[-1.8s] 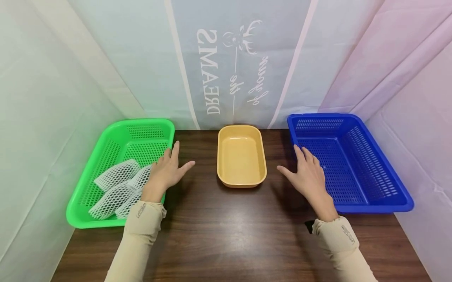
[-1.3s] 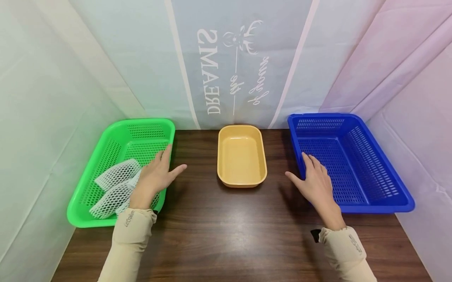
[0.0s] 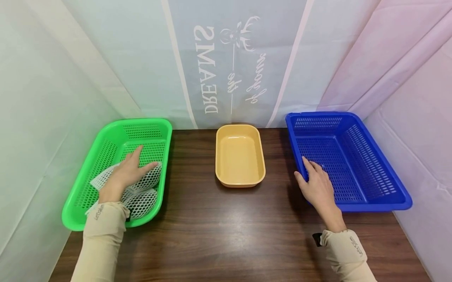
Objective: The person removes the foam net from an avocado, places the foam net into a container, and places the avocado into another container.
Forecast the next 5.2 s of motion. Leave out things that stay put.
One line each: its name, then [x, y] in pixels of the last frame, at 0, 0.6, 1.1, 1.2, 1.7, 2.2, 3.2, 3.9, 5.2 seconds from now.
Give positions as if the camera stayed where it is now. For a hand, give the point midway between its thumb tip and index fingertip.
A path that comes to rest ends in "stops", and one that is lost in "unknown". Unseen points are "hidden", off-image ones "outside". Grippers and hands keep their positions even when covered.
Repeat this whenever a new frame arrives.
white foam net: [149, 177] [149, 177] [149, 177] [149, 177] [149, 167] [150, 168] [149, 161] [152, 153] [181, 166]
dark green avocado: [148, 178] [148, 178] [148, 178] [148, 178] [148, 171] [149, 172] [148, 166] [149, 159] [177, 171]
left hand: [150, 152] [155, 158] [158, 166] [158, 168] [157, 174] [156, 175] [153, 168] [155, 162] [182, 174]

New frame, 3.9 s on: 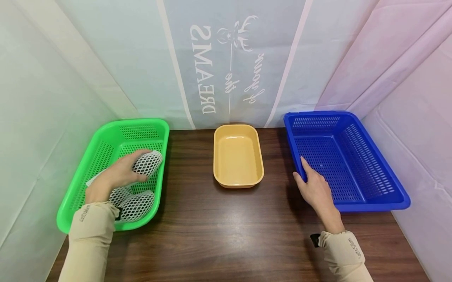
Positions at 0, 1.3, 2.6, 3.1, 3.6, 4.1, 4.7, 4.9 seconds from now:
white foam net: [146, 164] [176, 175] [202, 192] [213, 198] [220, 201] [227, 204] [233, 207] [235, 207]
dark green avocado: [145, 164] [174, 176] [200, 193] [210, 199] [217, 202] [225, 205] [231, 208] [234, 208]
left hand: [152, 164] [180, 176] [206, 195] [216, 201] [224, 204] [230, 207] [238, 210] [240, 210]
right hand: [304, 165] [303, 166] [298, 167] [293, 168] [278, 176] [262, 190] [257, 201] [257, 204]

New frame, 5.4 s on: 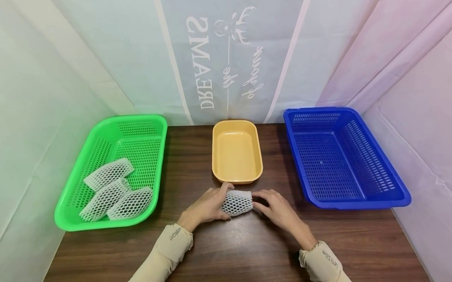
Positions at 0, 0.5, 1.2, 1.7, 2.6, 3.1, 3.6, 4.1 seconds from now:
dark green avocado: [234, 203] [234, 203] [236, 203] [241, 202] [245, 203] [247, 203] [250, 202] [254, 200]
right hand: [255, 201] [254, 202] [250, 205] [248, 207] [247, 206] [250, 204] [254, 203] [255, 199]

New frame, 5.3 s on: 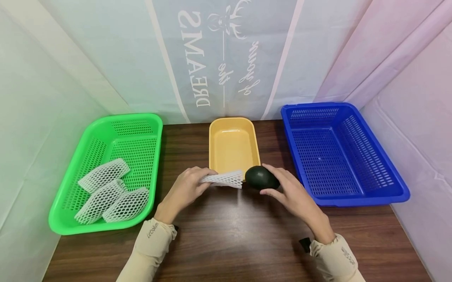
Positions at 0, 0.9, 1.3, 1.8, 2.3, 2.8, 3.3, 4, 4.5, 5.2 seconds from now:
white foam net: [224, 179] [224, 165] [224, 162] [224, 155] [227, 147] [233, 143] [236, 138] [236, 137] [236, 138] [233, 140]
dark green avocado: [261, 178] [301, 159] [319, 156] [327, 159] [323, 165] [320, 167] [318, 168] [318, 170] stops
left hand: [217, 181] [218, 168] [218, 164] [217, 156] [222, 148] [229, 143] [231, 136] [231, 135] [230, 137] [228, 140]
right hand: [266, 181] [308, 158] [325, 155] [333, 158] [330, 165] [327, 169] [326, 171] [326, 175] [325, 173] [325, 170]

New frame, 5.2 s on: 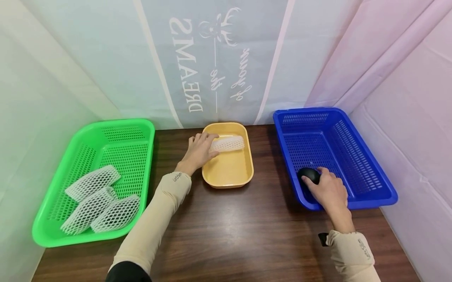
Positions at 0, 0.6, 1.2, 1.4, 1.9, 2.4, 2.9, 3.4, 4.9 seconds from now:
left hand: [221, 144] [219, 145] [213, 145] [209, 145] [202, 145] [194, 144] [181, 145] [158, 152] [117, 166]
right hand: [317, 173] [311, 168] [299, 168] [295, 170] stops

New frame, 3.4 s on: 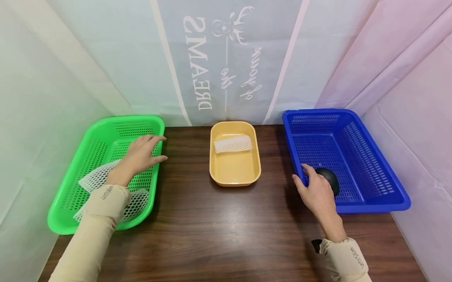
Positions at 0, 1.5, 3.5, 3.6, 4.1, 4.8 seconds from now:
avocado in white foam net: [97, 177] [97, 177] hidden hidden [113, 171] [116, 167]
left hand: [167, 148] [127, 161] unknown

